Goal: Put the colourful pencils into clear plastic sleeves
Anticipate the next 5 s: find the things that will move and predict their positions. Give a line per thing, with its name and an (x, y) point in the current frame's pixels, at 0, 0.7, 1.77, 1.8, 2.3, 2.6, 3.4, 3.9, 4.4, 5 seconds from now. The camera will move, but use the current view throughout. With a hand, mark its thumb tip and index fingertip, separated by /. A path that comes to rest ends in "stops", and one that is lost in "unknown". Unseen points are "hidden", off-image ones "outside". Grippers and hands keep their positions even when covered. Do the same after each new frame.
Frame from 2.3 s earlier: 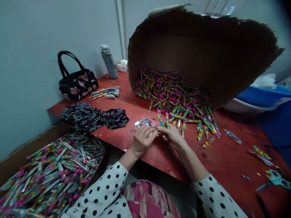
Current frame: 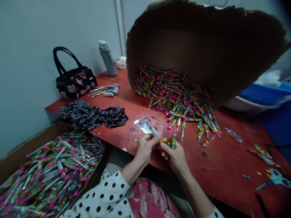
bunch of colourful pencils: (174, 140) (168, 146) (167, 125) (168, 128) (167, 143) (168, 143) (166, 137) (161, 137) (155, 131) (165, 125)
colourful pencil: hidden hidden hidden hidden (160, 137) (161, 138) (158, 134) (153, 132) (90, 139) hidden
clear plastic sleeve: hidden (148, 130) (151, 126) (150, 125) (153, 124) (154, 126) (156, 129) (152, 130) (90, 138) hidden
left hand: (160, 136)/(159, 138) (148, 129)/(146, 123) (155, 130)/(154, 132) (154, 129)/(153, 131) (157, 127)/(156, 129) (157, 128)/(155, 130) (161, 133)/(160, 136) (159, 137)/(158, 140) (94, 147)/(111, 136) (151, 127)/(153, 125)
right hand: (162, 144)/(164, 141) (163, 145)/(163, 142) (161, 129)/(160, 126) (161, 132)/(161, 127) (160, 147)/(161, 146) (161, 146)/(162, 146) (161, 143)/(163, 140) (157, 142)/(159, 140) (154, 138)/(155, 138) (161, 127)/(162, 130)

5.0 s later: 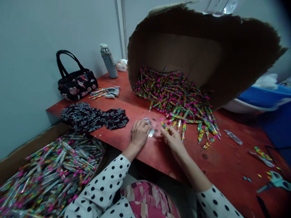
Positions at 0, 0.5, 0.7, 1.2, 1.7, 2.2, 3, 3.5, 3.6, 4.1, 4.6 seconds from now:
bunch of colourful pencils: (165, 127) (164, 121) (163, 128) (161, 141) (158, 136) (154, 132) hidden hidden hidden hidden hidden
bunch of colourful pencils: hidden hidden hidden (179, 125) (179, 125) (179, 125) (179, 123) (170, 126) (167, 126) (172, 121) (182, 118)
clear plastic sleeve: (151, 131) (155, 126) (153, 129) (151, 125) (155, 131) (153, 130) hidden hidden hidden hidden hidden
left hand: (152, 128)/(153, 127) (158, 134)/(159, 139) (156, 131)/(155, 133) (156, 128)/(156, 130) (161, 136)/(159, 139) (160, 138)/(160, 142) (133, 137)/(136, 135) (151, 127)/(151, 124) (151, 128)/(150, 125) (151, 126)/(151, 125) (152, 132)/(155, 128)
right hand: (162, 129)/(163, 132) (158, 124)/(162, 125) (163, 131)/(163, 132) (164, 148)/(162, 145) (164, 145)/(164, 142) (159, 145)/(161, 144) (182, 120)/(179, 120) (172, 126)/(169, 125) (171, 127)/(168, 126) (167, 122)/(168, 121) (172, 117)/(176, 116)

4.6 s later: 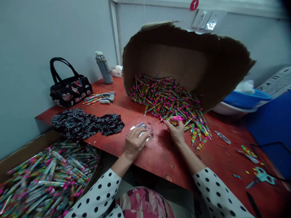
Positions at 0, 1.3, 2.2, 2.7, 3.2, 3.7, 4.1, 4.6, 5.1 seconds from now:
bunch of colourful pencils: (176, 121) (165, 132) (168, 149) (170, 149) (170, 149) (171, 149) (169, 149) (170, 148) (168, 150)
clear plastic sleeve: (146, 134) (152, 135) (149, 133) (151, 134) (152, 136) (154, 133) stops
left hand: (148, 137)/(150, 132) (154, 138)/(154, 141) (154, 135)/(153, 136) (152, 135)/(152, 136) (154, 137)/(153, 138) (156, 139)/(154, 137) (154, 138)/(155, 141) (157, 140)/(158, 143) (158, 140)/(160, 143)
right hand: (167, 121)/(170, 120) (158, 132)/(160, 132) (159, 152)/(160, 147) (160, 151)/(161, 147) (161, 152)/(162, 150) (160, 152)/(162, 149) (159, 152)/(161, 151) (159, 151)/(162, 149) (159, 151)/(160, 150)

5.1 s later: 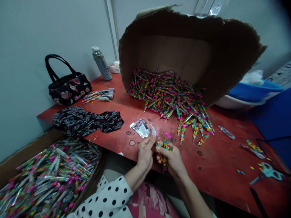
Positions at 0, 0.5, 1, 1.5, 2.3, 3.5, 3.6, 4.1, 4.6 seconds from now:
bunch of colourful pencils: (166, 147) (168, 147) (165, 153) (163, 150) (165, 146) (162, 142) (162, 142) (163, 125) (160, 120)
colourful pencil: (159, 144) (159, 145) (157, 145) (154, 144) (147, 136) hidden hidden hidden hidden
clear plastic sleeve: (153, 130) (151, 132) (152, 136) (150, 135) (146, 134) hidden hidden hidden hidden
left hand: (156, 137)/(159, 139) (154, 136)/(158, 138) (152, 139)/(158, 138) (151, 140)/(157, 144) (151, 141)/(155, 144) (145, 130)/(142, 126) (146, 128)/(143, 126) (146, 126)/(144, 126) (150, 134)/(151, 128)
right hand: (157, 148)/(159, 147) (156, 148)/(159, 147) (158, 150)/(157, 153) (156, 150)/(156, 150) (154, 147)/(156, 147) (154, 144)/(155, 140) (155, 142)/(156, 139) (154, 128)/(157, 128) (151, 124)/(154, 126)

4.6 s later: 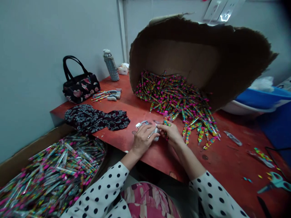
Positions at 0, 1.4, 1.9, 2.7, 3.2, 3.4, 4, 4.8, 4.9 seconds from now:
bunch of colourful pencils: (166, 121) hidden (163, 140) (167, 144) (158, 141) (175, 137) (175, 133) (173, 146) (170, 154)
colourful pencil: hidden hidden (154, 137) (151, 136) (130, 136) hidden hidden hidden hidden
colourful pencil: hidden hidden hidden hidden hidden hidden hidden (167, 140) (163, 147)
clear plastic sleeve: (155, 133) (142, 125) (142, 122) (149, 132) (128, 133) hidden hidden hidden hidden
left hand: (157, 134)/(157, 128) (145, 126)/(145, 128) (148, 127)/(149, 128) (154, 135)/(154, 137) (129, 140)/(132, 140) (111, 145)/(122, 141) (162, 136)/(164, 135) (155, 133)/(154, 135) (154, 131)/(154, 133)

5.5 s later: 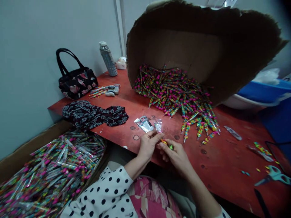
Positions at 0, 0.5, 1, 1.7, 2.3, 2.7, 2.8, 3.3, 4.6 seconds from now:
bunch of colourful pencils: (170, 147) (172, 144) (163, 141) (170, 137) (168, 121) (165, 117) (164, 117) (162, 140) (154, 131)
colourful pencil: (163, 141) (154, 130) (142, 130) hidden hidden hidden hidden hidden hidden
clear plastic sleeve: (156, 127) (152, 127) (141, 128) hidden hidden hidden hidden hidden hidden
clear plastic sleeve: (159, 126) (159, 126) (159, 126) (159, 126) (159, 128) (158, 127) (158, 128) (152, 124) (153, 128)
left hand: (163, 134)/(161, 136) (158, 134)/(157, 137) (141, 133)/(142, 135) (160, 131)/(159, 129) (160, 133)/(164, 131) (158, 132)/(158, 133) (159, 132)/(159, 134) (155, 125)/(154, 128) (162, 136)/(158, 138)
right hand: (161, 143)/(161, 148) (160, 143)/(161, 143) (156, 138)/(155, 140) (173, 150)/(171, 131) (163, 124)/(167, 126) (158, 122)/(164, 120) (158, 121)/(163, 121) (163, 146)/(161, 141) (160, 143)/(163, 141)

